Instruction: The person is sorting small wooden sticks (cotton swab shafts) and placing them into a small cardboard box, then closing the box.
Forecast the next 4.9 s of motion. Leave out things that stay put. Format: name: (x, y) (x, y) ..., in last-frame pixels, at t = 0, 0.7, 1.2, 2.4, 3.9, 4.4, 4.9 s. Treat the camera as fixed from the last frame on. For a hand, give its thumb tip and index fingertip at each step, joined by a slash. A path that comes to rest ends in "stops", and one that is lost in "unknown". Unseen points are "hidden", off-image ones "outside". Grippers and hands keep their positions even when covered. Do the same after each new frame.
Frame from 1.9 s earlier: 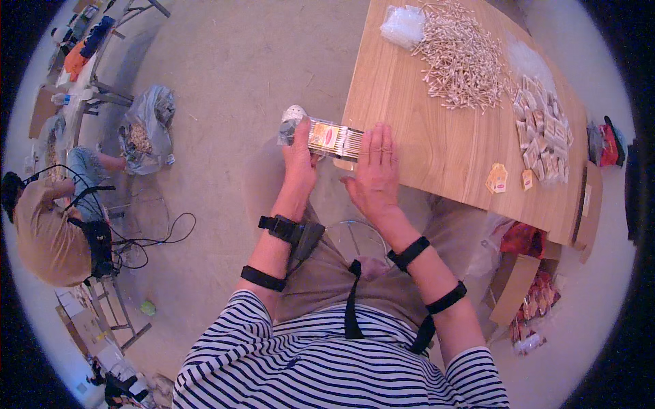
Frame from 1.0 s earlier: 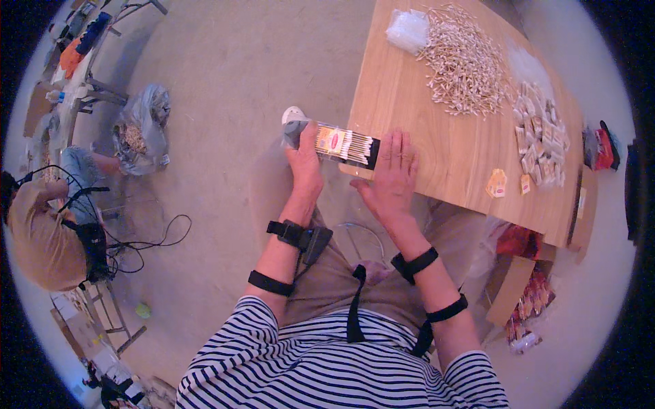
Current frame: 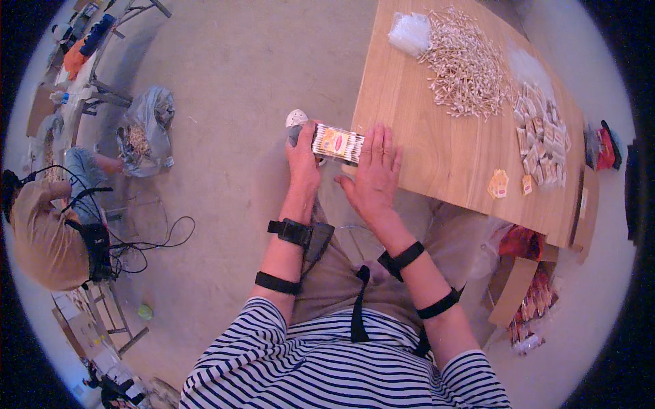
bunch of cotton swabs: (347, 146) (340, 145) (335, 143) (329, 144) hidden hidden hidden
left hand: (310, 123)/(312, 122) (309, 125)/(309, 125) (308, 124)/(310, 124) (284, 127)/(278, 122) (414, 141)/(412, 110) (420, 163)/(424, 131) (418, 161)/(419, 133)
right hand: (340, 179)/(372, 131) (338, 185)/(367, 137) (340, 179)/(359, 134) (400, 111)/(423, 89) (449, 135)/(466, 118) (485, 122)/(498, 113) (434, 140)/(445, 119)

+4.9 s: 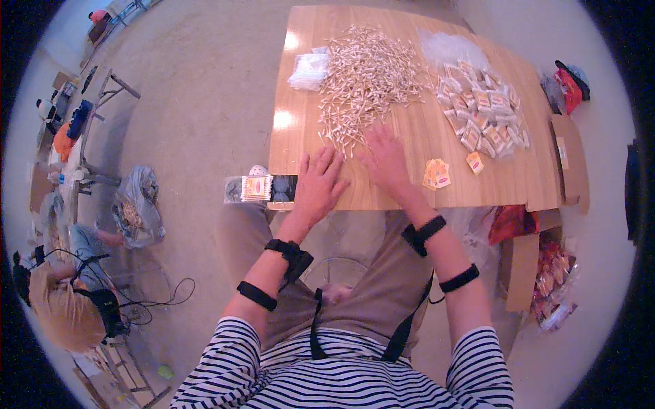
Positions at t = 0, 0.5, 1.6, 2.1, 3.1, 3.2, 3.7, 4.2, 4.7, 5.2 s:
left hand: (346, 182)/(340, 156) (354, 203)/(350, 176) (341, 221)/(334, 190) (351, 223)/(349, 193) (345, 197)/(343, 193) (345, 191)/(340, 187) (332, 184)/(332, 180) (353, 177)/(355, 167) (346, 181)/(344, 177) (340, 185)/(337, 183)
right hand: (358, 157)/(366, 134) (356, 156)/(360, 146) (350, 176)/(353, 175) (361, 173)/(364, 170) (385, 169)/(387, 167) (383, 166)/(386, 164) (376, 174)/(379, 167) (373, 176)/(376, 171) (376, 172)/(376, 170) (358, 180)/(361, 173)

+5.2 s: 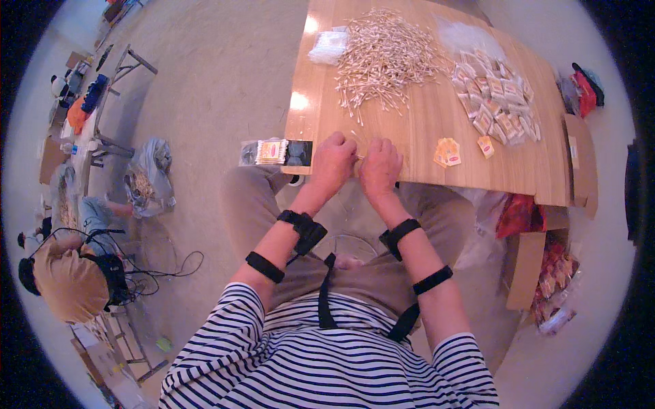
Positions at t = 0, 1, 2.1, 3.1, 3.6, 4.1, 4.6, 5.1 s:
left hand: (352, 155)/(350, 153) (360, 201)/(356, 149) (357, 200)/(355, 149) (360, 199)/(355, 148) (361, 203)/(356, 149) (360, 195)/(358, 147) stops
right hand: (370, 153)/(374, 147) (394, 123)/(395, 123) (395, 134)/(393, 128) (365, 139)/(365, 133) (354, 115)/(361, 113) (368, 138)/(371, 129) (367, 136)/(372, 130) (385, 127)/(387, 126)

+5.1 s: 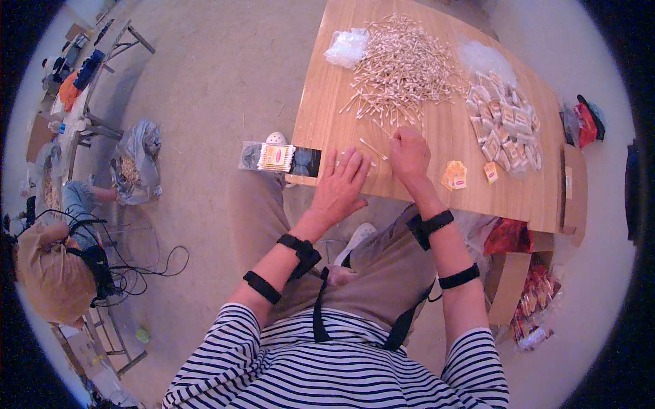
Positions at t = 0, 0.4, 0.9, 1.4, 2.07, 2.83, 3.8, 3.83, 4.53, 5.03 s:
right hand: (395, 141)/(396, 139) (380, 150)/(380, 147) (379, 150)/(379, 144) (394, 149)/(397, 143) (382, 139)/(389, 139) (380, 153)/(379, 149) (399, 120)/(393, 116) (399, 121)/(393, 116) (394, 134)/(393, 131) (390, 142)/(388, 138)

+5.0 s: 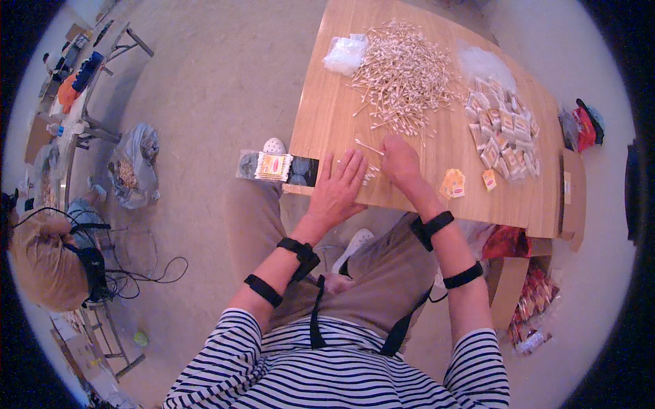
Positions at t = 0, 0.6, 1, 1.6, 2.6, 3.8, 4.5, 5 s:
bunch of cotton swabs: (361, 171) (360, 170) (360, 169) (360, 169) (358, 169) (355, 170) (349, 169) (341, 168)
left hand: (363, 210)/(364, 161) (365, 208)/(364, 160) (364, 209)/(363, 160) (364, 208)/(365, 161) (363, 208)/(364, 158) (354, 190)/(358, 160) (330, 199)/(332, 148) unknown
right hand: (388, 150)/(386, 146) (374, 154)/(375, 151) (383, 127)/(383, 124) (397, 118)/(397, 118) (377, 156)/(375, 152) (361, 208)/(376, 164) (356, 202)/(367, 161) (339, 198)/(353, 157)

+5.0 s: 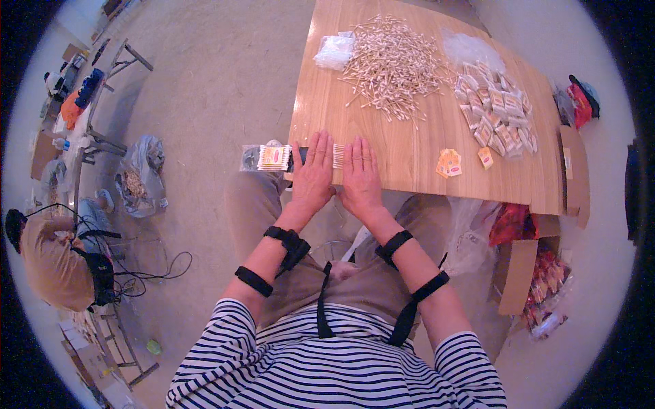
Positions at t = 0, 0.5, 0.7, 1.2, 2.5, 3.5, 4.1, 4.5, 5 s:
bunch of cotton swabs: (339, 156) (348, 158) (349, 158) (341, 158) (348, 158) (306, 165) (291, 157) (289, 157) (295, 158)
right hand: (340, 186)/(350, 145) (356, 187)/(371, 148) (358, 187)/(369, 147) (348, 178)/(349, 144) (343, 189)/(351, 145) (305, 192)/(312, 149) (291, 176)/(304, 142) (290, 174)/(304, 142) (296, 180)/(316, 141)

